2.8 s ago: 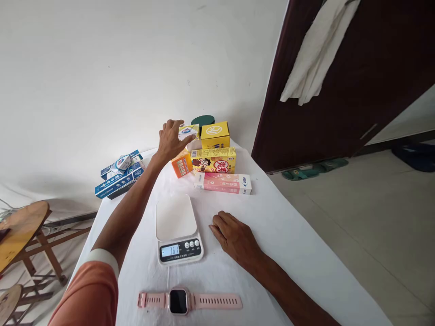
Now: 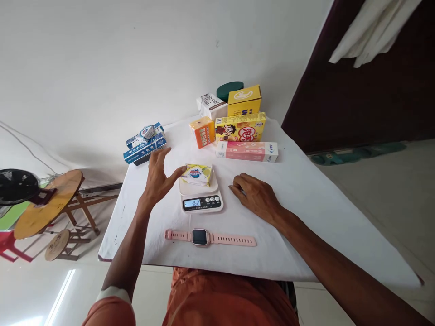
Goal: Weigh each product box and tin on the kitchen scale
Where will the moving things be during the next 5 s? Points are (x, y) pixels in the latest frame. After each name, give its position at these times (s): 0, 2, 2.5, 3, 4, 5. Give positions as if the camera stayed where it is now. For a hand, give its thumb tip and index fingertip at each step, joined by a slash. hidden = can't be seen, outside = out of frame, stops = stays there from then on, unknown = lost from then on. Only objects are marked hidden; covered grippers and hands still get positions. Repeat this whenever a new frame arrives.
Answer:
small yellow and white box: (196, 175) (133, 143) stops
long pink toothpaste box: (247, 151) (247, 151) (247, 151) (266, 152) (189, 176) (152, 166)
left hand: (186, 168)/(175, 150) (132, 135)/(124, 140) (229, 147)/(232, 137) (253, 160)/(257, 143) (169, 164)/(163, 153) (153, 171)/(150, 162)

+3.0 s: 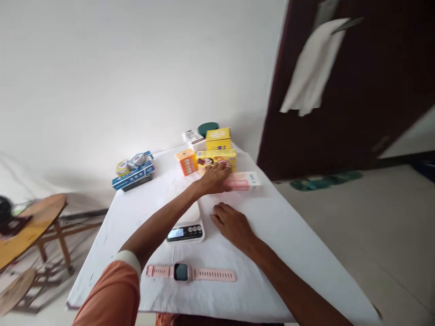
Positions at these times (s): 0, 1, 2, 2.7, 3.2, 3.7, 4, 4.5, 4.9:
long pink toothpaste box: (238, 182) (170, 203) (140, 190) (137, 186) stops
small orange box: (187, 162) (187, 162) (187, 162) (187, 162) (189, 162) (165, 175) (175, 201) stops
left hand: (228, 188)/(231, 173) (152, 192)/(148, 181) (140, 196)/(137, 187) (165, 175)/(161, 163) (188, 164)/(183, 156) (165, 177)/(160, 167) (173, 205)/(171, 187) (154, 199)/(152, 184) (174, 213)/(159, 184)

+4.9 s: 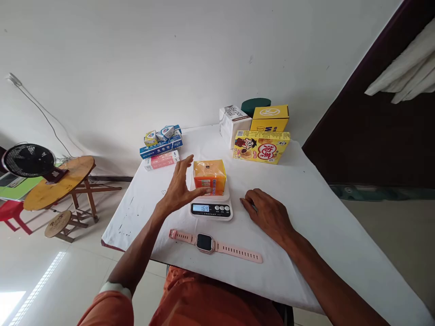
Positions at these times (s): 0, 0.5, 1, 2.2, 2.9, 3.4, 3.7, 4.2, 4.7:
small orange box: (210, 177) (198, 175) (153, 167) (150, 165) stops
yellow cartoon biscuit box: (260, 148) (260, 148) (260, 148) (260, 148) (266, 142) (261, 146) (253, 135) (208, 175) (206, 175)
left hand: (209, 190)/(195, 157) (202, 181)/(191, 162) (156, 170)/(146, 159) (288, 124)/(277, 99) (272, 144)/(279, 129) (258, 147)/(264, 136) (247, 141)/(252, 126) (209, 176)/(213, 159) (164, 178)/(163, 172)

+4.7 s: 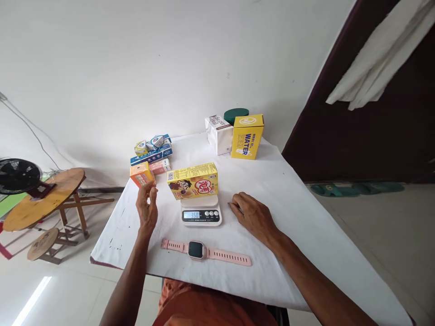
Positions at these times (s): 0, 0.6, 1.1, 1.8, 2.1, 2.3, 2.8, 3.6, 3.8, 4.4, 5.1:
yellow cartoon biscuit box: (193, 181) (193, 181) (195, 182) (161, 144) (164, 163) (166, 166) stops
tall yellow WATER box: (247, 137) (247, 137) (247, 137) (247, 137) (247, 137) (247, 137) (247, 137) (254, 134) (257, 135) (218, 158) (196, 173)
left hand: (154, 187)/(154, 180) (165, 191)/(162, 183) (194, 189)/(189, 166) (158, 148)/(154, 139) (164, 162)/(160, 155) (166, 165)/(161, 159) (169, 165)/(164, 155) (269, 131)/(250, 116) (272, 131)/(262, 112) (221, 163)/(215, 125) (198, 184)/(194, 148)

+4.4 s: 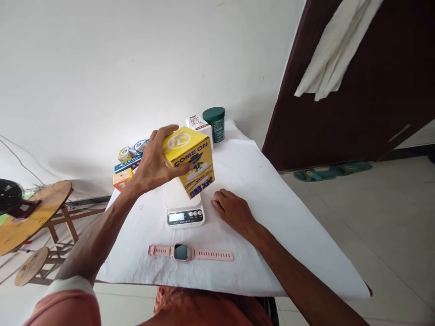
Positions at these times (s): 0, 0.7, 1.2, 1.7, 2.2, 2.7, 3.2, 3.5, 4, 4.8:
tall yellow WATER box: (190, 161) (173, 177) (173, 177) (139, 187) (124, 196) (121, 196) (116, 196) stops
white Super Meal carton: (199, 128) (199, 128) (199, 128) (199, 128) (199, 128) (199, 128) (199, 128) (198, 137) (202, 137) (198, 152)
left hand: (192, 167)/(182, 130) (175, 188)/(169, 152) (178, 189)/(149, 158) (141, 194)/(119, 174) (126, 202)/(109, 186) (122, 203)/(104, 185) (163, 209)/(162, 193) (162, 205)/(160, 191) (163, 205)/(161, 191) (158, 202)/(163, 193)
right hand: (216, 200)/(216, 204) (213, 200)/(217, 207) (212, 201)/(217, 208) (210, 203)/(219, 209) (211, 203)/(219, 209) (213, 208)/(219, 211) (193, 150)/(221, 132) (191, 145)/(223, 128) (198, 145)/(214, 134) (203, 167)/(211, 152)

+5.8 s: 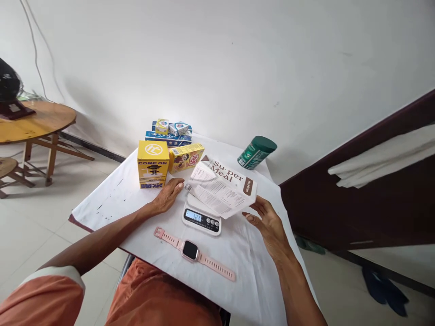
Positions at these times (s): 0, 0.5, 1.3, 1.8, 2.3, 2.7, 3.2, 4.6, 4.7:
white Super Meal carton: (222, 187) (225, 188) (233, 178) (133, 201) (137, 181) (138, 177) (140, 173) stops
left hand: (182, 184)/(187, 183) (183, 186)/(187, 186) (173, 203)/(176, 202) (129, 238)/(132, 247) (138, 204)/(137, 208) (139, 200)/(136, 204) (140, 196)/(136, 199) (163, 207)/(155, 219) (163, 207)/(155, 218)
right hand: (246, 212)/(249, 194) (230, 199)/(241, 183) (239, 198)/(249, 178) (144, 217)/(155, 190) (148, 197)/(159, 175) (148, 194)/(160, 168) (189, 185)/(201, 167) (251, 149)/(275, 148) (253, 151)/(275, 149)

